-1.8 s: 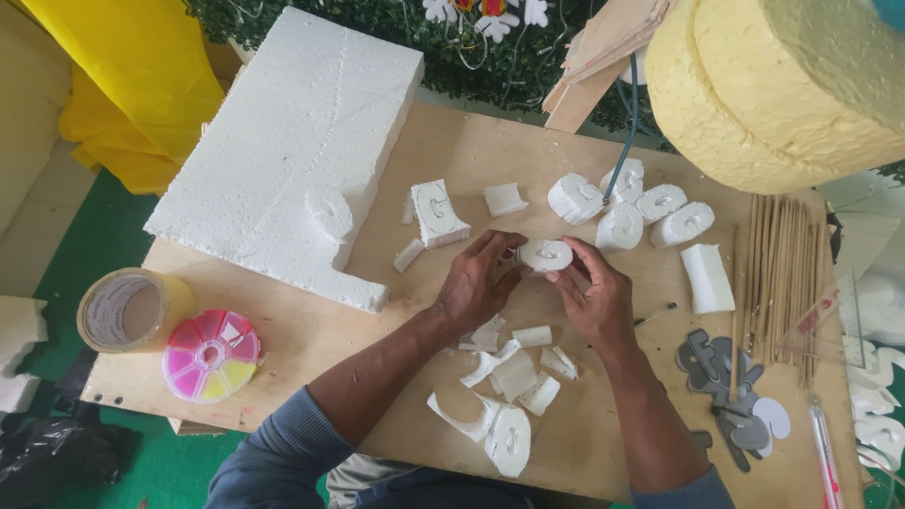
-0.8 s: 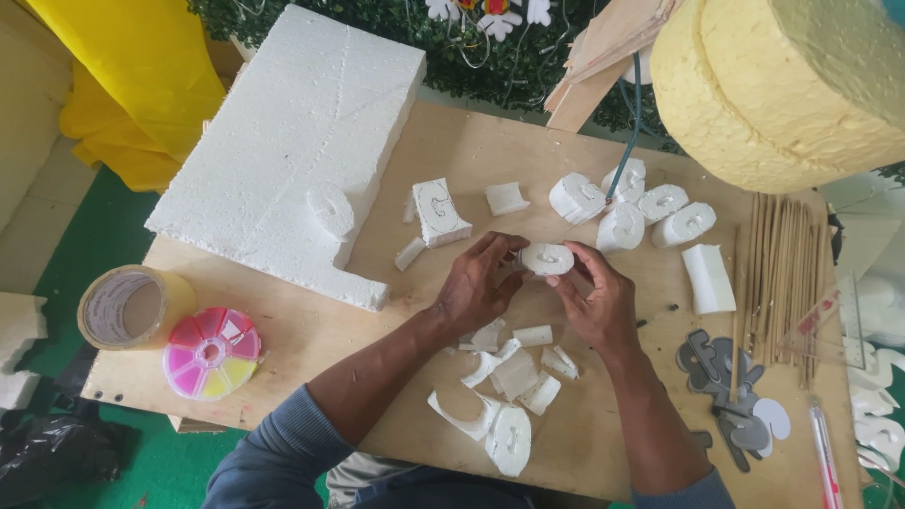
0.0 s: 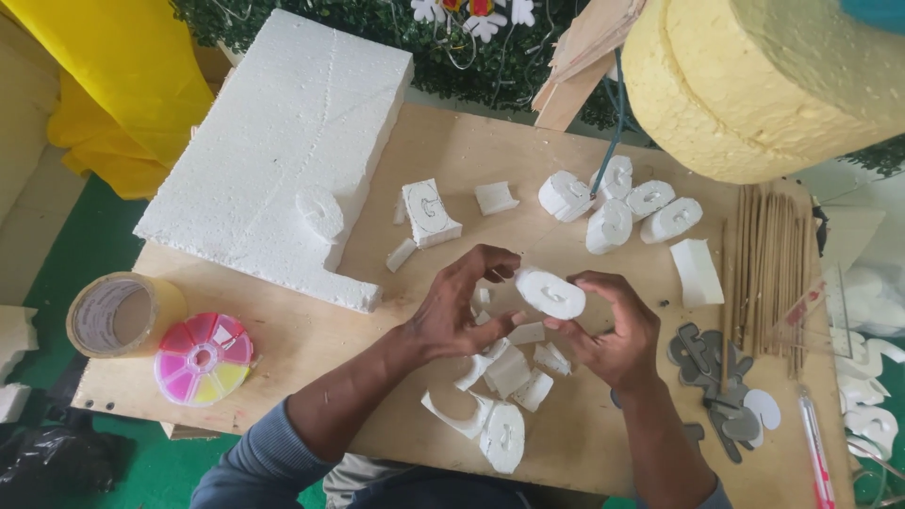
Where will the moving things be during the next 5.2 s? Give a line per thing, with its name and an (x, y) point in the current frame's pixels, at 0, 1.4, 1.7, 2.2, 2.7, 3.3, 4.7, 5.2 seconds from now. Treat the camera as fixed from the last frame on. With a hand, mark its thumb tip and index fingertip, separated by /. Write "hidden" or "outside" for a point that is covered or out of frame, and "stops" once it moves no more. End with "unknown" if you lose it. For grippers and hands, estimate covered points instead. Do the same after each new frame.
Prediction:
white oval foam letter: (550, 293) (526, 281) (529, 283) (521, 285) (521, 289) (515, 268) (543, 270) (547, 266)
left hand: (519, 316)/(517, 261) (523, 300)/(517, 250) (531, 305)/(522, 258) (527, 304)/(505, 259) (529, 313)/(507, 265) (509, 275)/(505, 241) (506, 279)/(505, 271) (519, 297)/(525, 276)
right hand: (549, 317)/(582, 281) (535, 318)/(556, 299) (540, 307)/(546, 298) (536, 304)/(538, 304) (530, 311)/(539, 313) (593, 300)/(591, 301) (551, 301)/(559, 277) (554, 302)/(567, 272)

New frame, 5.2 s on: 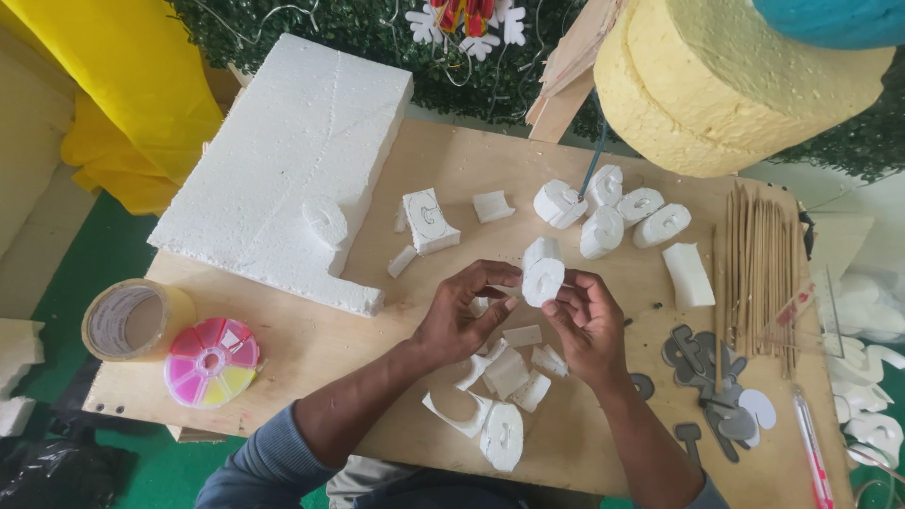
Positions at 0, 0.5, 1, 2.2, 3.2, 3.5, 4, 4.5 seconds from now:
white oval foam letter: (542, 273) (543, 271) (524, 296) (537, 295) (537, 290) (537, 291) (530, 298) (526, 290)
left hand: (515, 301)/(520, 281) (514, 301)/(519, 279) (509, 325)/(504, 297) (505, 294)/(519, 265) (508, 295)/(516, 269) (508, 294)/(517, 268) (515, 306)/(520, 270) (507, 294)/(515, 262)
right hand: (549, 307)/(562, 278) (550, 305)/(562, 277) (524, 336)/(553, 299) (538, 318)/(570, 288) (547, 314)/(548, 300) (547, 314)/(551, 300) (560, 298)/(545, 292) (542, 308)/(525, 295)

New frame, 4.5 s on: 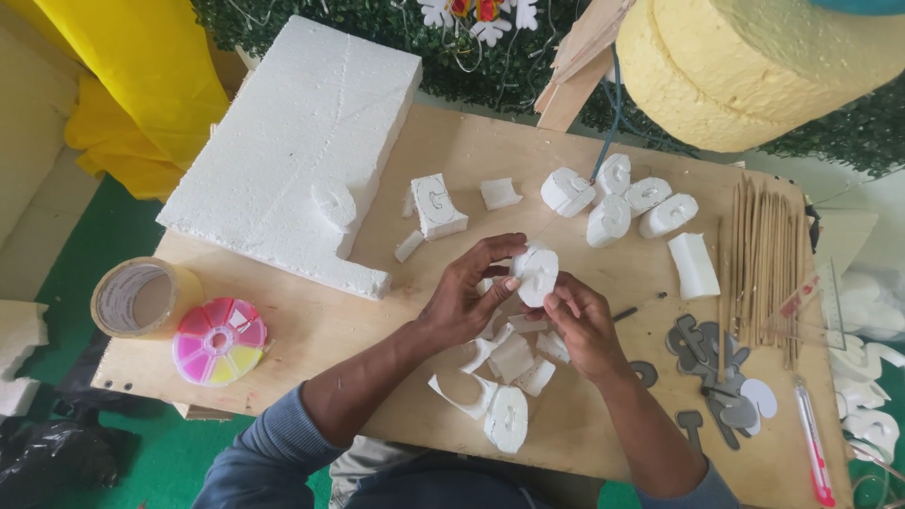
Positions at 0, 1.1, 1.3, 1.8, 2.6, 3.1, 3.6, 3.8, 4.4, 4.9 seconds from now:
white oval foam letter: (534, 274) (546, 268) (548, 266) (540, 274) (543, 270) (541, 271) (535, 279) (554, 277) (643, 262) (653, 260)
left hand: (516, 277)/(525, 246) (513, 273)/(524, 248) (511, 275)/(519, 272) (526, 287)/(519, 259) (529, 291)/(520, 268) (521, 282)/(519, 256) (526, 290)/(520, 244) (519, 282)/(517, 252) (492, 247)/(493, 236) (476, 235)/(476, 231)
right hand: (550, 293)/(533, 280) (555, 292)/(546, 271) (557, 292)/(549, 268) (547, 302)/(544, 270) (548, 301)/(544, 266) (546, 307)/(549, 269) (540, 312)/(548, 266) (558, 308)/(576, 270) (653, 282)/(670, 273) (686, 260)/(700, 256)

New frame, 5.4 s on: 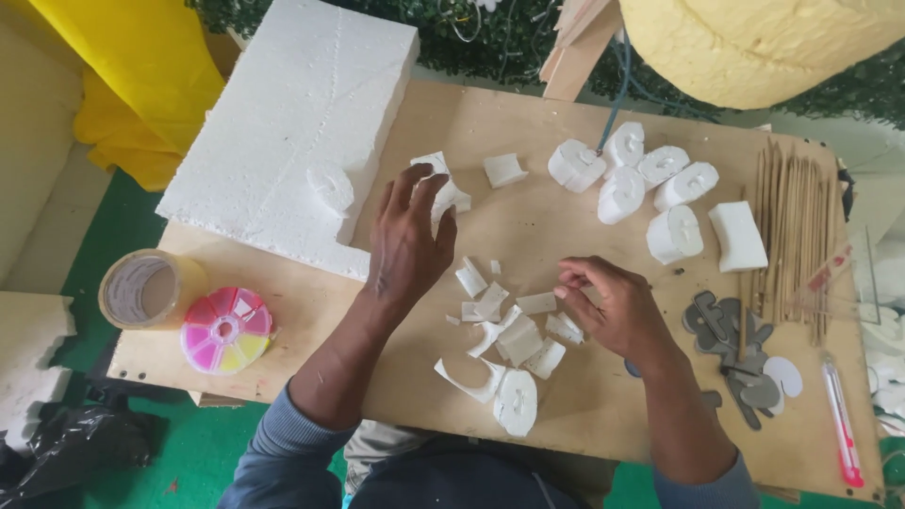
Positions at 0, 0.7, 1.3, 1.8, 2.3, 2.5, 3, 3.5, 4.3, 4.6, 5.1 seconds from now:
white foam block with traced letter: (441, 185) (445, 186) (454, 186) (499, 267) (542, 287) (547, 288) (585, 268) (589, 258) (600, 242) (599, 253) (596, 255)
white oval foam letter: (516, 402) (516, 402) (516, 402) (516, 402) (516, 402) (516, 402) (516, 402) (519, 409) (531, 268) (515, 286) (515, 270)
left hand: (447, 207)/(444, 178) (463, 225)/(456, 204) (478, 219)/(459, 208) (511, 304)/(499, 263) (525, 333)/(532, 290) (523, 333)/(534, 292) (519, 325)/(513, 278) (498, 441)/(555, 399) (495, 250)/(537, 251) (487, 267)/(533, 272) (490, 250)/(520, 259)
right hand: (563, 288)/(558, 267) (562, 295)/(558, 270) (560, 297)/(557, 273) (564, 295)/(564, 264) (565, 296)/(572, 249) (561, 301)/(566, 253) (595, 290)/(606, 250) (597, 276)/(613, 246) (613, 262)/(625, 232) (606, 269)/(621, 237) (600, 272)/(615, 240)

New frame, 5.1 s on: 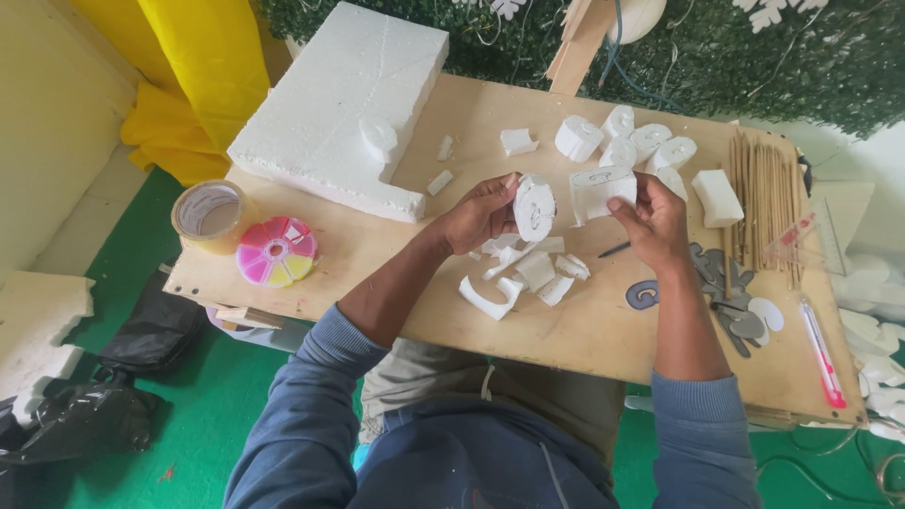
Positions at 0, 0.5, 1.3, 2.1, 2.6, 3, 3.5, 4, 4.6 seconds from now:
white foam block with traced letter: (602, 192) (598, 196) (596, 201) (592, 201) (591, 202) (683, 171) (732, 159) (720, 163) (689, 171)
white oval foam letter: (533, 208) (524, 204) (535, 196) (515, 192) (515, 194) (546, 203) (646, 213) (661, 202) (657, 215)
left hand: (515, 179)/(538, 192) (508, 175)/(532, 191) (544, 217)/(525, 179) (543, 214)/(505, 163) (540, 222)/(518, 163) (559, 238)/(552, 171) (629, 245)/(624, 200) (656, 237)/(641, 171) (596, 218)/(589, 197)
right hand: (607, 199)/(618, 178) (606, 202)/(617, 182) (602, 205)/(612, 187) (598, 207)/(609, 190) (597, 208)/(608, 191) (700, 177)/(696, 165) (758, 169)/(748, 156) (744, 175)/(729, 163) (707, 179)/(700, 174)

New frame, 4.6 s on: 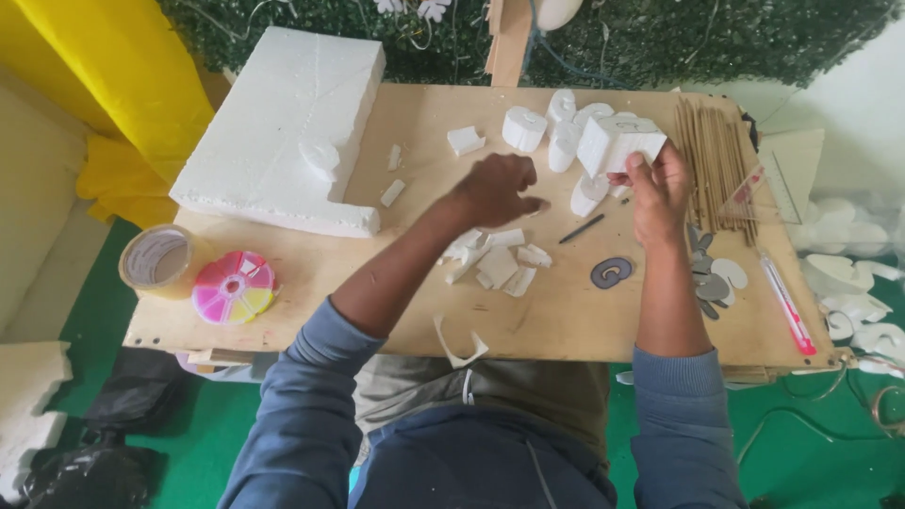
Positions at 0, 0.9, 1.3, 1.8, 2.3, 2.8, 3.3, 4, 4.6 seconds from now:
white foam block with traced letter: (619, 146) (575, 172) (549, 178) (503, 179) (492, 190) (473, 177) (484, 183) (497, 188) (490, 193)
curved white foam offcut: (460, 349) (464, 337) (453, 317) (437, 316) stops
left hand: (540, 205)/(531, 185) (463, 361)/(481, 327) (458, 334)/(470, 292) (466, 151)/(461, 150) (472, 194)/(467, 182) (453, 176)/(446, 169) (466, 189)/(456, 178) (475, 202)/(467, 190) (475, 213)/(470, 166)
right hand: (637, 151)/(632, 147) (585, 175)/(589, 165) (554, 192)/(566, 159) (517, 200)/(526, 156) (509, 206)/(515, 156) (503, 235)/(493, 224) (515, 209)/(511, 208) (520, 185)/(525, 167) (502, 210)/(511, 164)

